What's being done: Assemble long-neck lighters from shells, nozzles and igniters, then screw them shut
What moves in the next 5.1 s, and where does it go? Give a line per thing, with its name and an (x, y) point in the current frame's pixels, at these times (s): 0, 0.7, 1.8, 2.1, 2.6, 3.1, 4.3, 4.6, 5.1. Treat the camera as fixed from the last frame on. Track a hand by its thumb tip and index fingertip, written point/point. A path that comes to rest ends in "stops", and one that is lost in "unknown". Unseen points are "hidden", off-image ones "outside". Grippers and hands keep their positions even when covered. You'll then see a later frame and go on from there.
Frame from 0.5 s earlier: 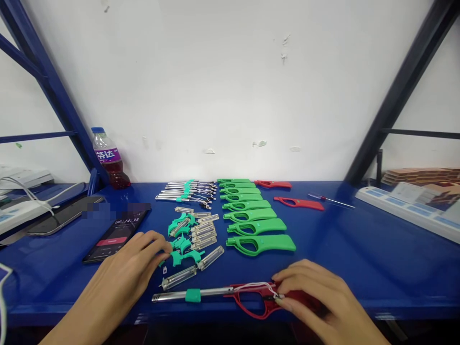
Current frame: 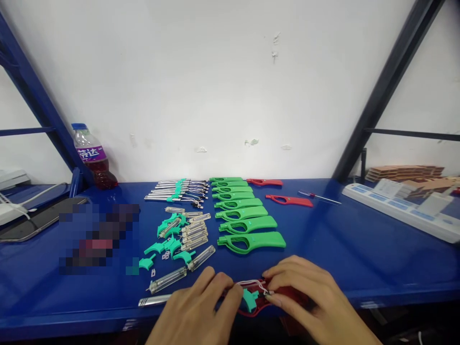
red lighter shell with metal nozzle: (248, 295) (249, 294) (251, 292) (251, 292) (251, 292) (251, 290) (254, 287) (254, 284) (255, 282)
teal plastic trigger: (249, 299) (250, 296) (254, 291) (254, 290) (255, 289) stops
left hand: (215, 301)/(240, 293) (220, 300)/(243, 286) (226, 291)/(246, 286) (224, 291)/(245, 282) (215, 292)/(246, 281) (218, 286)/(245, 277) (247, 295)/(252, 281) (247, 294)/(251, 285) (247, 292)/(254, 281)
right hand: (268, 295)/(268, 298) (270, 293)/(267, 296) (271, 286)/(269, 293) (271, 284)/(268, 290) (272, 283)/(270, 288) (273, 282)/(271, 287) (271, 287)/(268, 290) (269, 290)/(267, 291) (268, 288)/(264, 289)

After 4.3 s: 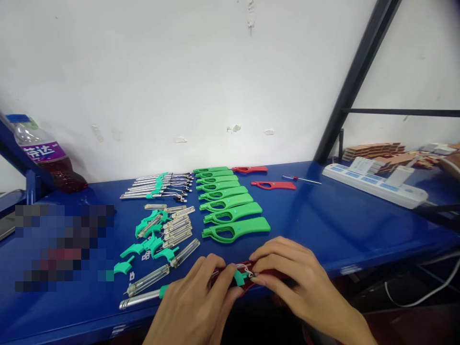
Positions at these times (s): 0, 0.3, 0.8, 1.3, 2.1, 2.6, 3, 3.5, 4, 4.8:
teal plastic trigger: (240, 278) (240, 276) (240, 274) (239, 276) (239, 274) (239, 274) (234, 271) stops
left hand: (231, 285)/(236, 269) (232, 284)/(236, 273) (231, 282)/(239, 270) (229, 283)/(238, 266) (231, 281)/(239, 267) (229, 279)/(240, 266) (197, 278)/(218, 263) (192, 278)/(216, 268) (191, 285)/(221, 267) (143, 253)/(151, 259)
right hand: (255, 272)/(252, 276) (253, 277)/(252, 277) (252, 274)/(248, 276) (266, 273)/(252, 275) (262, 275)/(257, 286) (258, 282)/(251, 273) (253, 282)/(245, 259) (252, 281)/(244, 264) (254, 272)/(246, 260) (260, 265)/(252, 250)

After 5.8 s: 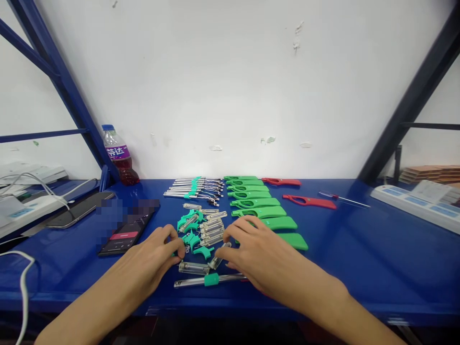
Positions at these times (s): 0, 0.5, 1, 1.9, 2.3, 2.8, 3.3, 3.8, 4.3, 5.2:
clear gas tank with white valve: (219, 257) (215, 259) (218, 253) (249, 221) (245, 223) (245, 229) (243, 222) (245, 221) (243, 223) (246, 232)
small metal clip: hidden hidden hidden hidden hidden (227, 216) (226, 216) (228, 217) (227, 222) (231, 234)
left hand: (174, 250)/(179, 258) (172, 253)/(180, 257) (172, 249)/(181, 254) (181, 243)/(185, 251) (184, 233)/(187, 235) (223, 212)/(227, 216) (229, 211)/(229, 219) (231, 213)/(230, 218) (233, 214)/(228, 210) (236, 229)/(228, 244)
right hand: (237, 261)/(223, 260) (235, 257)/(221, 256) (226, 243)/(223, 245) (251, 221)/(245, 224) (247, 225)/(241, 225) (239, 231)/(237, 232) (238, 225)/(242, 227) (239, 226)/(243, 226) (237, 227)/(241, 231) (240, 235)/(252, 245)

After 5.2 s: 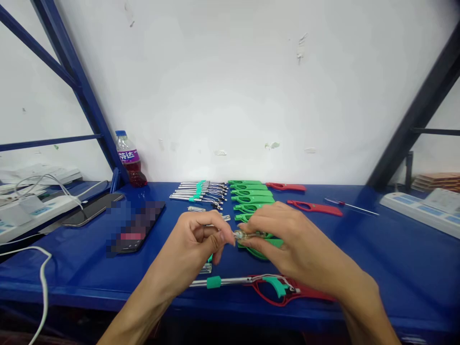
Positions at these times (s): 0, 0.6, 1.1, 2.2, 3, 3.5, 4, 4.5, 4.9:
clear gas tank with white valve: (248, 236) (270, 222) (280, 204) (272, 214) (273, 221) (290, 203) (291, 202) (289, 204) (286, 210)
small metal clip: (234, 237) (247, 228) (248, 229) (252, 243) (255, 250) (254, 238) (253, 226) (248, 226) (235, 220)
left hand: (238, 232)/(230, 247) (249, 226)/(249, 238) (245, 228)/(250, 241) (248, 238)/(259, 249) (254, 247)/(254, 262) (249, 234)/(244, 243) (251, 229)/(257, 233) (242, 227)/(252, 232) (235, 223)/(236, 232)
right hand: (243, 239)/(254, 249) (264, 229)/(261, 227) (260, 217)/(278, 227) (250, 243)/(275, 235) (253, 263)/(279, 243) (256, 241)/(295, 219) (255, 224)/(293, 218) (253, 228)/(292, 219) (256, 235)/(291, 226)

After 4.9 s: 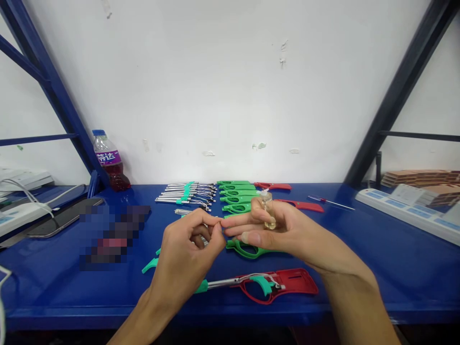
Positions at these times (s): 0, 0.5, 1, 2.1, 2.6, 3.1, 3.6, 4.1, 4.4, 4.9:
clear gas tank with white valve: (268, 210) (276, 197) (276, 194) (275, 198) (311, 261) (304, 270) (298, 279) (293, 286) (294, 285) (292, 281)
small metal clip: (221, 222) (206, 208) hidden hidden hidden hidden hidden hidden hidden hidden
left hand: (221, 225)/(222, 234) (206, 213)/(207, 219) (215, 216)/(209, 244) (199, 211)/(201, 217) (216, 228)/(216, 249) (247, 285)/(256, 270) (246, 284)/(257, 276) (247, 282)/(260, 274) stops
right hand: (239, 237)/(273, 225) (250, 221)/(271, 219) (253, 213)/(260, 216) (252, 213)/(253, 219) (281, 264)/(284, 268) unknown

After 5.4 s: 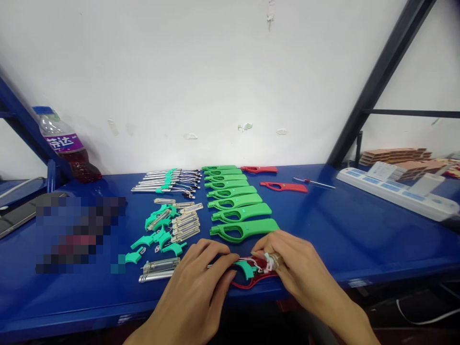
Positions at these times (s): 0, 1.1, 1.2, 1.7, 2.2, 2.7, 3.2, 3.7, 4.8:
red lighter shell with metal nozzle: (244, 270) (244, 271) (244, 271) (255, 271) stops
clear gas tank with white valve: (274, 261) (275, 264) (275, 264) (282, 253) (281, 245) (280, 253) (279, 255) (278, 256) (275, 257)
left hand: (228, 267)/(247, 258) (225, 268)/(245, 257) (226, 268)/(246, 255) (248, 255)/(260, 251) (245, 255)/(265, 251) (248, 258)/(267, 256) (248, 259)/(265, 256) (249, 259)/(263, 260) (248, 255)/(259, 262)
right hand: (270, 252)/(263, 265) (271, 252)/(268, 266) (270, 252)/(268, 267) (262, 248)/(277, 259) (277, 243)/(275, 251) (271, 253)/(270, 258) (271, 254)/(270, 259) (270, 257)/(268, 260) (272, 256)/(269, 263)

